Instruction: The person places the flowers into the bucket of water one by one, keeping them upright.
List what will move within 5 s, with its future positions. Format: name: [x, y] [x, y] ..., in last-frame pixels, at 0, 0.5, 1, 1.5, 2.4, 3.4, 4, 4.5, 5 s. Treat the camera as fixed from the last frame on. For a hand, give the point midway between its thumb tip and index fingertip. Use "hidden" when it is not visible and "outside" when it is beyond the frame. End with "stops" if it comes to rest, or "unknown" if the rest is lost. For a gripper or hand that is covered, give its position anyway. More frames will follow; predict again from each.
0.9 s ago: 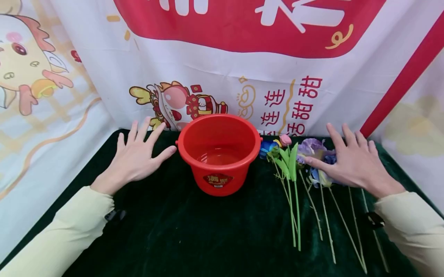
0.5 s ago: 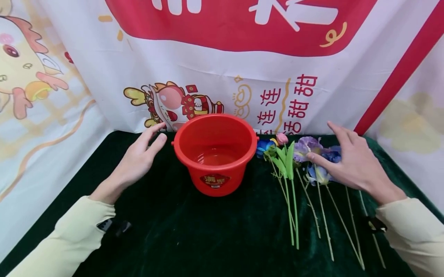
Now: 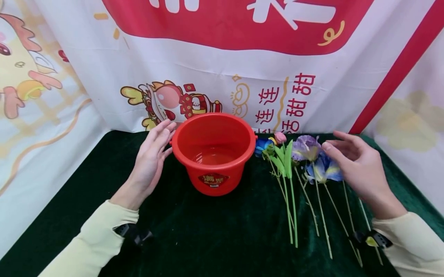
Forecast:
pink tulip: [291, 182] [291, 182] [291, 182] [291, 182] [291, 183] [291, 184] [294, 182] [297, 175] [296, 160]
left hand: [166, 123] [175, 129] stops
right hand: [324, 137] [310, 157] [295, 172] [291, 178] [288, 182] [288, 184] [290, 179] [292, 171] [291, 156]

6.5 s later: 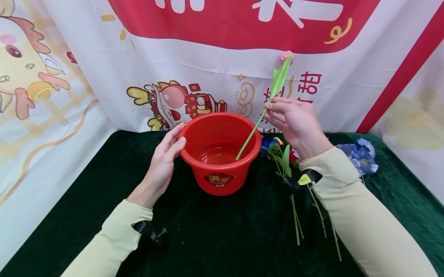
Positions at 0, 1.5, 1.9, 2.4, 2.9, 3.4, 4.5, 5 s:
pink tulip: [268, 106] [218, 130] [216, 133] [216, 132] [207, 135] stops
right hand: [265, 98] [218, 136] [216, 138] [216, 139] [215, 134] [246, 123] [287, 172] [286, 176]

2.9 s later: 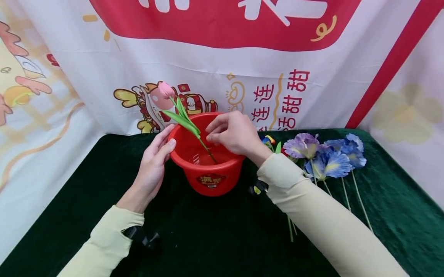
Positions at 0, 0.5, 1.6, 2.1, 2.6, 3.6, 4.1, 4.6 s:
yellow-orange tulip: [278, 150] [278, 150] [278, 150] [282, 180] [285, 177] [262, 136] [237, 124] [211, 108]
right hand: [205, 134] [235, 122] [278, 170] [278, 174] [279, 168] [257, 127] [230, 114] [205, 101]

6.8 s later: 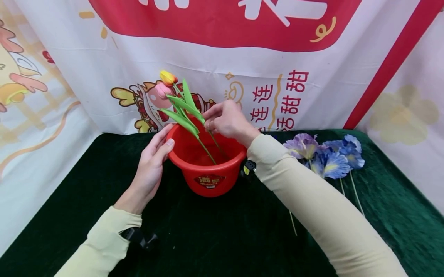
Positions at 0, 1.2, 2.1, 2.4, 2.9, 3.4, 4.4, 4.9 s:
yellow-orange tulip: [205, 125] [202, 135] stops
blue rose: [291, 215] [291, 215] [291, 215] [291, 215] [291, 215] [291, 215] [283, 183] [279, 177]
right hand: [200, 123] [201, 124] [247, 121] [265, 132] [275, 151] [277, 163] [273, 171] [270, 163]

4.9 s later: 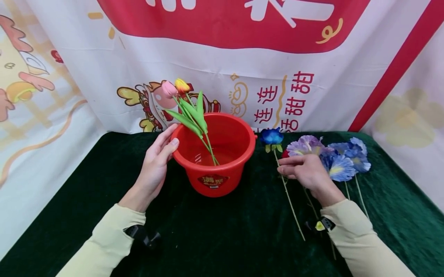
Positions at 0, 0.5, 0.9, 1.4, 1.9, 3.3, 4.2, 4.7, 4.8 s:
blue rose: [283, 178] [283, 171] [282, 166] [272, 148] [258, 130] [220, 102] [198, 90] [197, 118] [200, 122]
right hand: [274, 164] [275, 157] [274, 152] [264, 136] [248, 117] [207, 88] [188, 81] [187, 107] [191, 111]

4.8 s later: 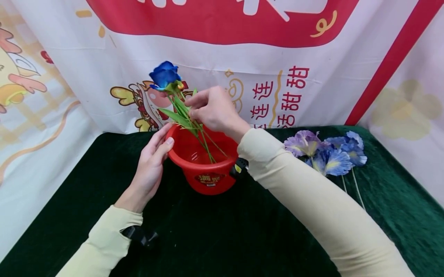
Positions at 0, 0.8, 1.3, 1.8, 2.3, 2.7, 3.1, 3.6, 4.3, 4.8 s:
blue rose: [194, 121] [199, 135] stops
red rose: [301, 187] [301, 187] [301, 187] [301, 187] [301, 187] [301, 187] [301, 187] [303, 188] [293, 187] [288, 182]
right hand: [185, 109] [193, 130] [200, 121] [235, 109] [271, 122] [287, 143] [290, 157] [292, 166] [281, 172] [276, 169]

